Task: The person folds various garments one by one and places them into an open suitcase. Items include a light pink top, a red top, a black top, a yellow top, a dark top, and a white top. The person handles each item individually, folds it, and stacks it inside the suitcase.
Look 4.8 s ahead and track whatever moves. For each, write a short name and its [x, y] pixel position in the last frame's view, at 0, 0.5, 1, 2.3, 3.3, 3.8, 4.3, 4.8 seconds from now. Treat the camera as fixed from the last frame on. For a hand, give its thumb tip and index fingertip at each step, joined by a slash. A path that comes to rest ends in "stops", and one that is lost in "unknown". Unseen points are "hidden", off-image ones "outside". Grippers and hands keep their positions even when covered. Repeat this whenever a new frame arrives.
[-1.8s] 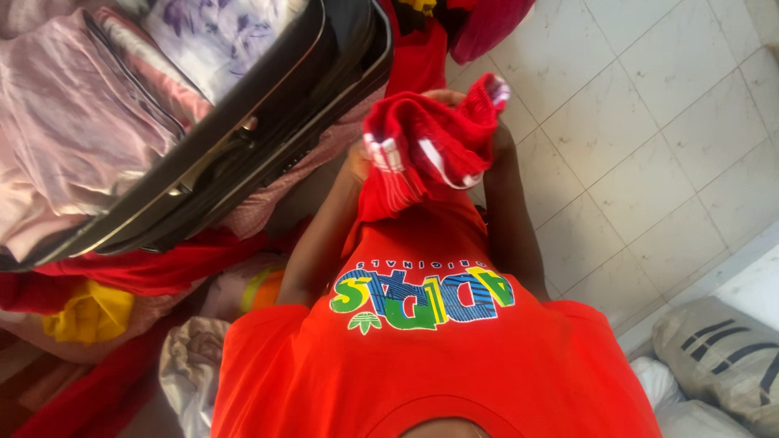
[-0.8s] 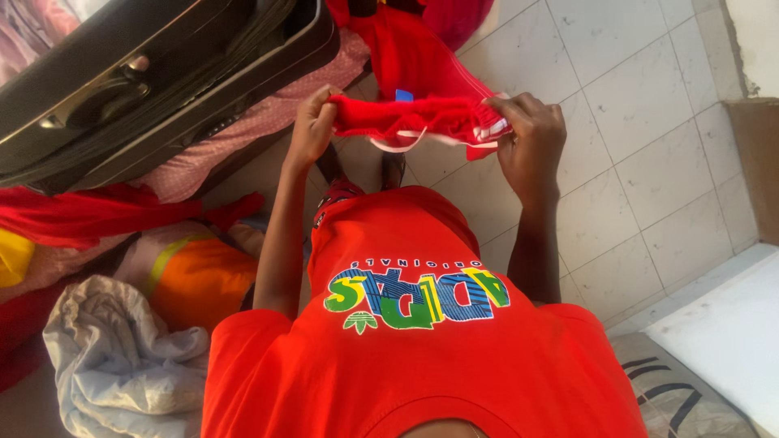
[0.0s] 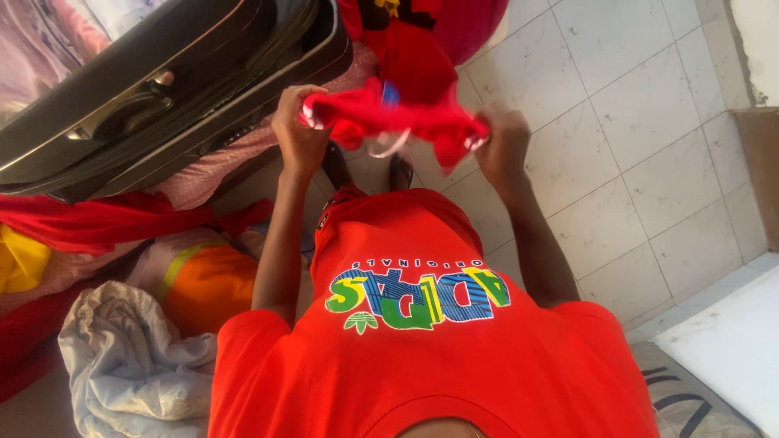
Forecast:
red track pants with white stripes: [399, 116] [403, 118] [417, 66] [489, 83] [396, 71] [452, 155] [406, 124] [389, 90]
left hand: [336, 111]/[322, 92] [317, 123]/[325, 84] [338, 30]/[345, 41] [379, 149]/[393, 141] [315, 148]/[333, 94] [350, 144]/[366, 114] [368, 119]/[375, 119] [353, 99]/[355, 88]
right hand: [458, 134]/[468, 125] [470, 144]/[468, 118] [509, 13]/[516, 1] [575, 58]/[591, 28] [465, 126]/[459, 100] [535, 173]/[540, 147] [463, 128]/[468, 123] [437, 107]/[457, 78]

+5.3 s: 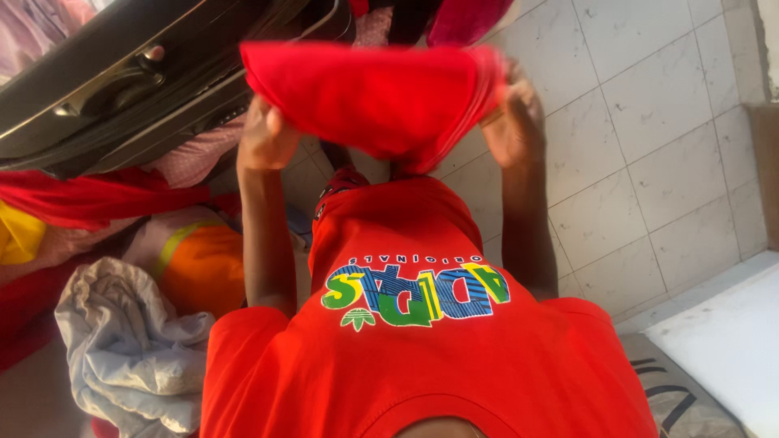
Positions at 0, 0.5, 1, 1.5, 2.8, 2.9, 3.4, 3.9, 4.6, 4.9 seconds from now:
red track pants with white stripes: [375, 100] [420, 96] [425, 89] [409, 75] [400, 73] [395, 69] [387, 73] [410, 74] [433, 66] [434, 64]
left hand: [300, 112]/[315, 77] [352, 78]/[358, 89] [376, 92]/[379, 112] [342, 64]/[362, 58] [350, 89]/[360, 95] [339, 82]/[346, 79] [322, 87]/[342, 72] [326, 105]/[332, 92] [356, 89]/[363, 70] [397, 90]/[399, 70]
right hand: [484, 100]/[479, 73] [508, 74]/[502, 71] [482, 75]/[484, 79] [497, 72]/[534, 52] [498, 39]/[493, 52] [502, 39]/[498, 49] [459, 72]/[456, 30] [498, 59]/[491, 27] [501, 51]/[533, 12] [509, 37]/outside

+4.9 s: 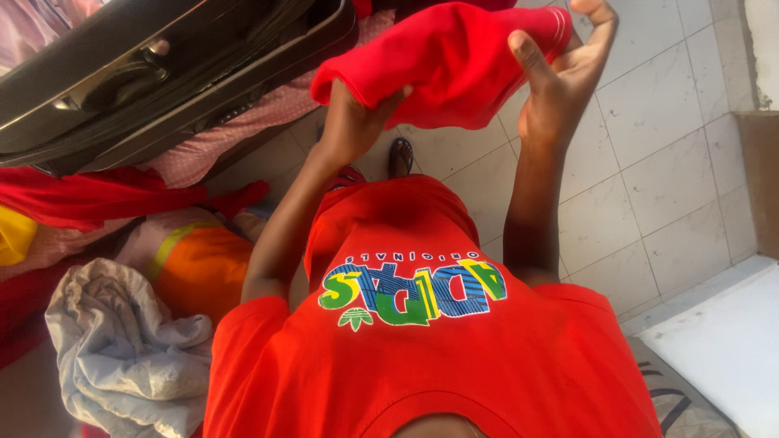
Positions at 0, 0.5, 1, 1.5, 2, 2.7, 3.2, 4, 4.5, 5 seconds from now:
red track pants with white stripes: [441, 63] [442, 41] [419, 42] [413, 55] [444, 61] [404, 56] [401, 81] [405, 126] [297, 159] [311, 167]
left hand: [403, 89]/[405, 69] [415, 42]/[425, 32] [491, 95]/[465, 81] [337, 98]/[287, 5] [392, 112]/[393, 95] [366, 100]/[371, 107] [345, 109]/[352, 96] [363, 149]/[366, 135] [294, 151]/[304, 139] [308, 155]/[322, 143]
right hand: [517, 37]/outside [482, 57]/[557, 10] [371, 87]/[400, 45] [463, 62]/[456, 47] [534, 31]/[518, 12] [438, 82]/[458, 35] [462, 86]/[447, 68] [455, 100]/[449, 72] [373, 97]/[367, 78] [269, 157]/[259, 94]

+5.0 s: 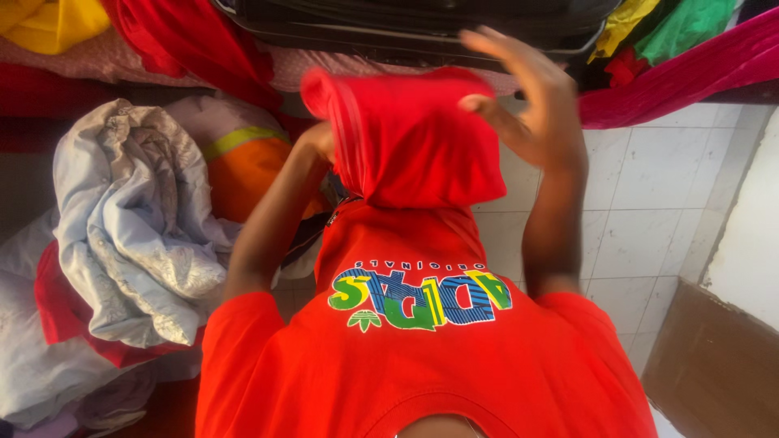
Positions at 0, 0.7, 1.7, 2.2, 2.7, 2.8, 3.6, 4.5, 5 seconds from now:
red track pants with white stripes: [411, 136] [417, 25] outside outside outside stops
black shorts with striped trim: hidden outside outside outside outside outside [564, 15] [564, 1] [589, 48]
left hand: [377, 126]/[391, 124] outside [408, 13]/outside [398, 48]/outside [399, 39]/outside [423, 35]/outside [528, 51]/[519, 42] outside [522, 100]/[541, 94]
right hand: [460, 105]/[468, 49] [520, 13]/outside [477, 10]/outside [410, 34]/outside [417, 24]/outside [430, 31]/outside [571, 0]/outside [530, 64]/[522, 75] [588, 52]/[574, 37]

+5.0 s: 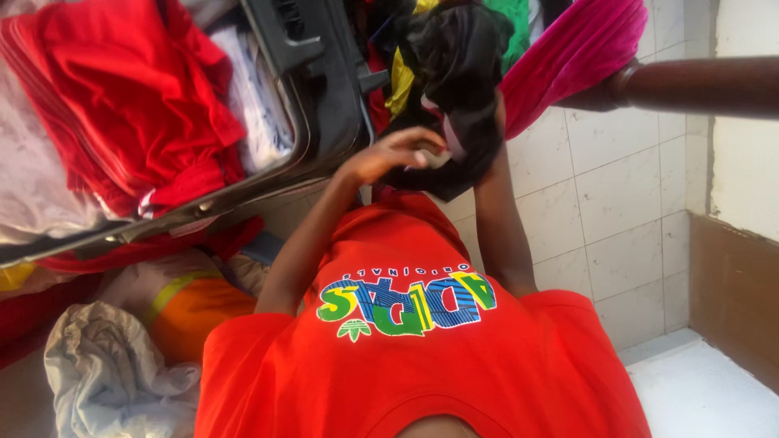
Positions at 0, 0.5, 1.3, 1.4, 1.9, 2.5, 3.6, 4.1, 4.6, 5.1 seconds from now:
black shorts with striped trim: [453, 103] [385, 157] [446, 260] [440, 249] [397, 219] [423, 221] [385, 210] [402, 204] [419, 182] [378, 161]
left hand: [419, 162]/[441, 142] [339, 133]/[357, 135] [352, 202]/[362, 190] [356, 220]/[368, 186] [296, 182]/[305, 169] [309, 185]/[313, 161] [366, 236]/[387, 200] [363, 204]/[325, 140] [366, 193]/[366, 193] [352, 195]/[332, 162]
right hand: [468, 89]/[449, 77] [378, 238]/[373, 216] [516, 233]/[519, 201] [504, 221]/[504, 200] [461, 230]/[476, 206] [498, 227]/[506, 203] [377, 231]/[401, 191] [422, 212]/[443, 172] [449, 177]/[471, 151] [426, 174]/[425, 167]

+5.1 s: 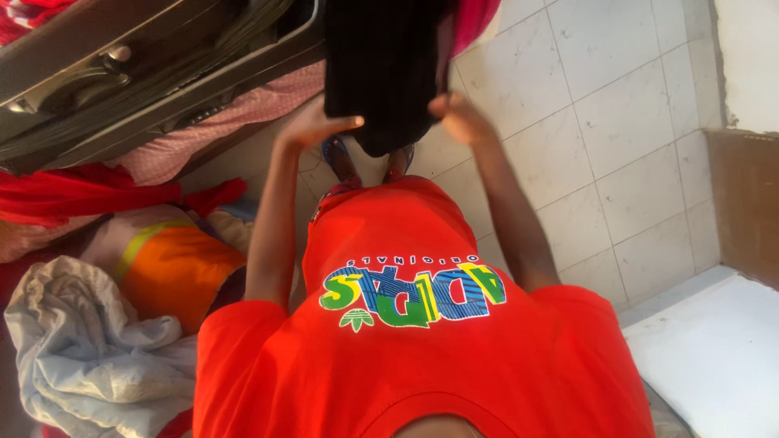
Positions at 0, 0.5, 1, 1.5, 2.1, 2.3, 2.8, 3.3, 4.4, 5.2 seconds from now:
black shorts with striped trim: [383, 71] [407, 95] [409, 85] [394, 110] [382, 72] [397, 61] [405, 49] [424, 51] [365, 129] [248, 135]
left hand: [360, 117]/[335, 89] [334, 135]/[352, 111] [344, 101]/[345, 78] [346, 131]/[349, 110] [364, 112]/[366, 91] [394, 95]/[390, 60] [466, 117]/[453, 115] [365, 92]/[317, 8] [306, 106]/[314, 115] [177, 184]/[248, 116]
right hand: [437, 89]/[434, 85] [472, 128]/[461, 91] [485, 81]/[480, 58] [462, 112]/[450, 87] [456, 37]/[458, 20] [464, 58]/[490, 33] [420, 88]/[448, 92] [458, 58]/[442, 61] [404, 112]/[402, 97] [321, 205]/[314, 154]

